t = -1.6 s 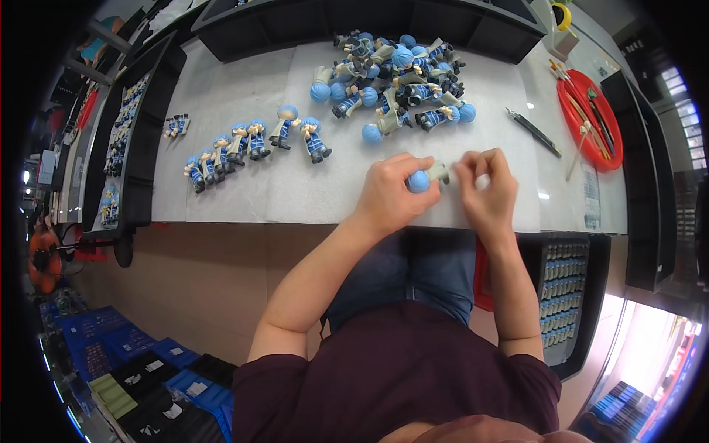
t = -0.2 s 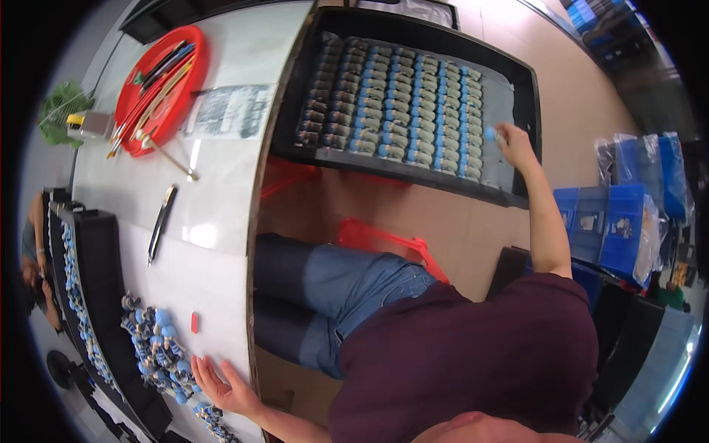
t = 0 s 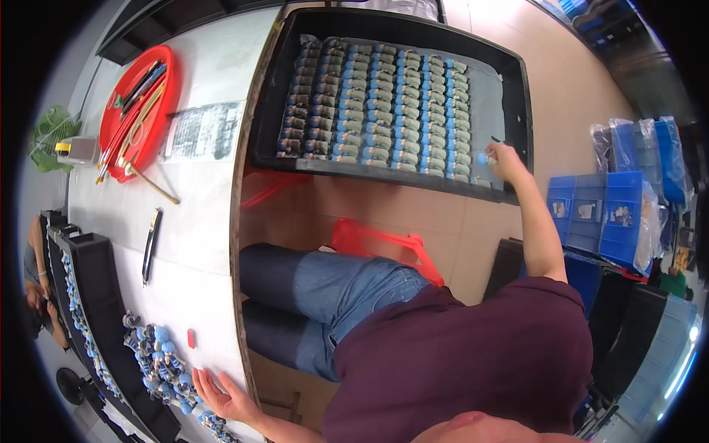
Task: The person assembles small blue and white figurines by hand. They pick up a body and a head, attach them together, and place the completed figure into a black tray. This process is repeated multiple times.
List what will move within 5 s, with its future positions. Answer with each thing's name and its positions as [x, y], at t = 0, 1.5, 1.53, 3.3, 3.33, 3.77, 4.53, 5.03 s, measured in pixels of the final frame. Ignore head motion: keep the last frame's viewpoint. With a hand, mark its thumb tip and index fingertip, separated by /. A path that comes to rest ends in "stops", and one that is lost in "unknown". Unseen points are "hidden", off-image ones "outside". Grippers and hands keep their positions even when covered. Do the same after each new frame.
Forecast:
left hand: [218, 376]/[199, 370] [220, 400]/[206, 405] [218, 403]/[204, 409] [197, 378]/[186, 366] [197, 378]/[187, 365] [201, 373]/[186, 360] [199, 376]/[185, 364] [201, 382]/[188, 370]
right hand: [497, 164]/[489, 150] [239, 287]/[228, 298] [230, 308]/[220, 319] [223, 376]/[201, 365] [223, 376]/[201, 364] [229, 373]/[203, 360] [226, 378]/[201, 364] [220, 372]/[200, 360]

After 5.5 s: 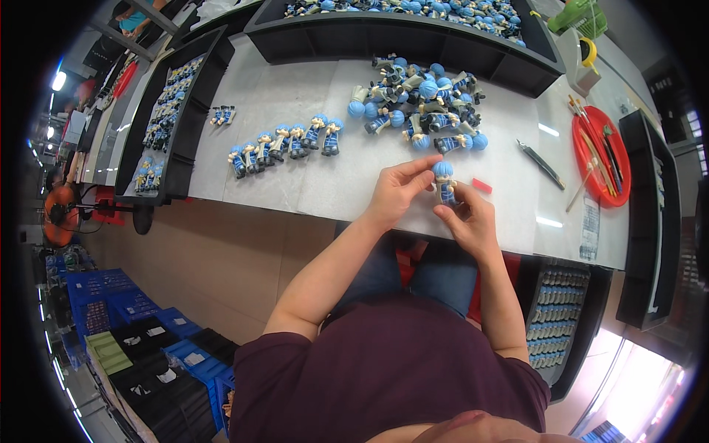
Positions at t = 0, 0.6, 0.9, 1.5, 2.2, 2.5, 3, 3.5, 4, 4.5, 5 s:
blue-haired caped figurine: [445, 182] [442, 181] [441, 181] [444, 181] [440, 186] [442, 187] [576, 326] [496, 381] hidden hidden hidden
left hand: [431, 174]/[440, 158] [434, 183]/[435, 155] [431, 181]/[432, 154] [432, 191]/[440, 163] [433, 191]/[438, 169] [428, 200]/[436, 174] [407, 173]/[415, 157] [406, 167]/[414, 153] [429, 189]/[435, 179] [445, 191]/[452, 182] [434, 174]/[443, 166]
right hand: [435, 209]/[448, 185] [449, 207]/[461, 177] [449, 206]/[463, 173] [450, 200]/[462, 173] [449, 204]/[458, 183] [451, 202]/[461, 186] [569, 332]/[576, 334] [495, 387]/[499, 385] [538, 355]/[546, 351] [487, 148]/[485, 132] [456, 92]/[451, 81]

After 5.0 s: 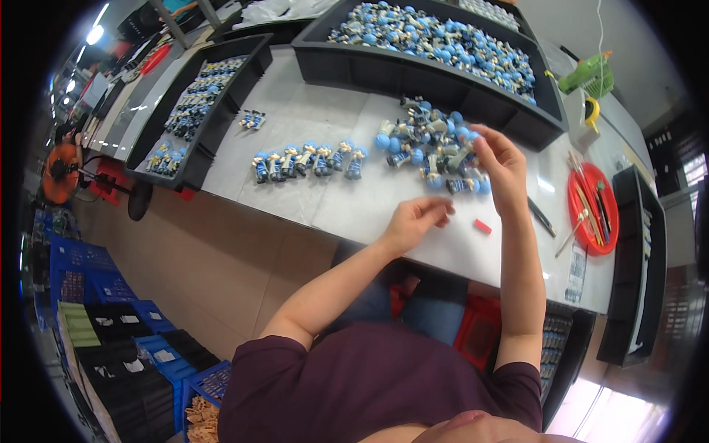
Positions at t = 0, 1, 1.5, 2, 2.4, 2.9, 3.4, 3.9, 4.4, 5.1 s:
blue-haired caped figurine: [470, 140] [448, 207] [445, 211] [446, 213] stops
left hand: [442, 211]/[451, 205] [439, 213]/[443, 191] [438, 214]/[445, 187] [437, 213]/[443, 190] [440, 216]/[442, 186] [437, 213]/[441, 190] [436, 216]/[440, 193] [434, 203]/[441, 191] stops
right hand: [474, 139]/[470, 129] [447, 230]/[458, 213] [447, 235]/[457, 224] [454, 233]/[457, 226] [456, 233]/[456, 224] [455, 230]/[457, 221] [454, 233]/[457, 223] stops

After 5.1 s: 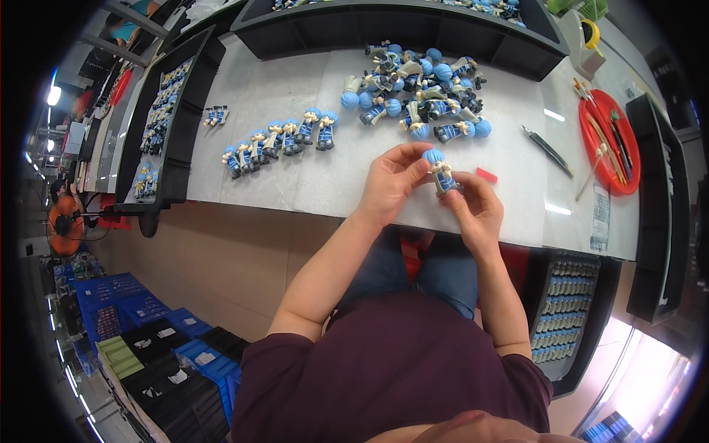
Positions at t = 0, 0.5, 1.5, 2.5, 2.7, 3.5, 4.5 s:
blue-haired caped figurine: [441, 172] [444, 177] [441, 173] [537, 372] [515, 371] hidden hidden
blue-haired caped figurine: [454, 131] [454, 131] [454, 131] [454, 131] [454, 131] [454, 131] [433, 173]
left hand: [422, 159]/[431, 147] [429, 167]/[435, 149] [426, 174]/[430, 143] [389, 148]/[398, 131] [392, 147]/[399, 129] [432, 177]/[440, 164] [416, 154]/[436, 146]
right hand: [450, 191]/[452, 174] [447, 196]/[462, 171] [448, 196]/[464, 168] [535, 375]/[541, 372] [514, 377]/[519, 373] [593, 271]/[598, 264] [453, 179]/[455, 159]

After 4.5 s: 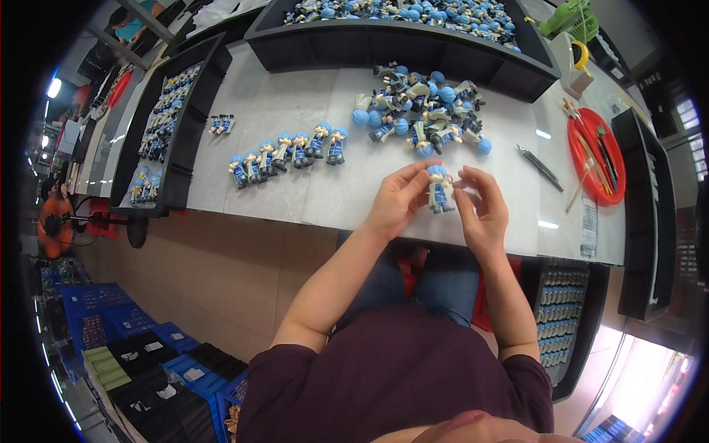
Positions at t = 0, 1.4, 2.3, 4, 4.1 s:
left hand: [422, 171]/[440, 163] [423, 170]/[435, 157] [429, 176]/[437, 158] [429, 181]/[435, 157] [432, 183]/[437, 159]
right hand: [457, 193]/[460, 175] [444, 209]/[446, 189] [446, 207]/[449, 187] [451, 207]/[465, 185] [451, 207]/[466, 185]

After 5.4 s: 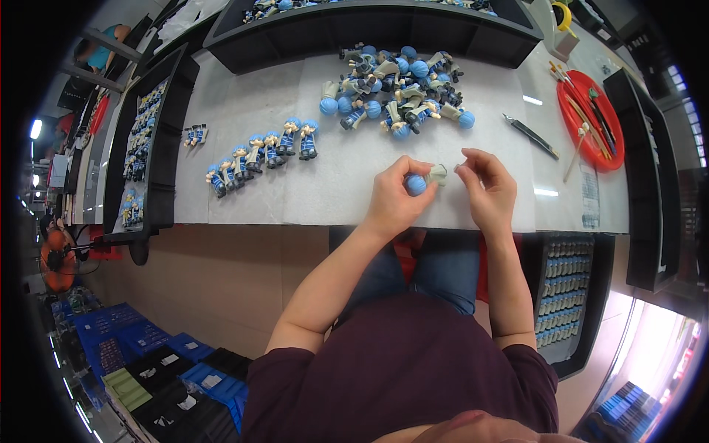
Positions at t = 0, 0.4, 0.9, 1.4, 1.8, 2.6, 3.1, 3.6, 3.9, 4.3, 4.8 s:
blue-haired caped figurine: [425, 181] [430, 184] [431, 184] [431, 187] [432, 186] [428, 180] [585, 231] [536, 359] [524, 358] hidden hidden
left hand: [434, 186]/[427, 173] [436, 188]/[430, 178] [437, 188]/[429, 178] [438, 189]/[430, 179] [438, 190]/[430, 179] [435, 189]/[433, 169] [417, 188]/[423, 159] [404, 173]/[406, 154] [404, 173]/[404, 154] [410, 181]/[416, 164] [429, 187]/[434, 175]
right hand: [461, 169]/[464, 153] [455, 169]/[463, 161] [454, 169]/[466, 162] [454, 169]/[465, 162] [455, 169]/[468, 163] [453, 177]/[456, 159] [582, 246]/[593, 236] [536, 363]/[541, 360] [525, 361]/[529, 358] [538, 353]/[544, 352] [527, 181]/[532, 165]

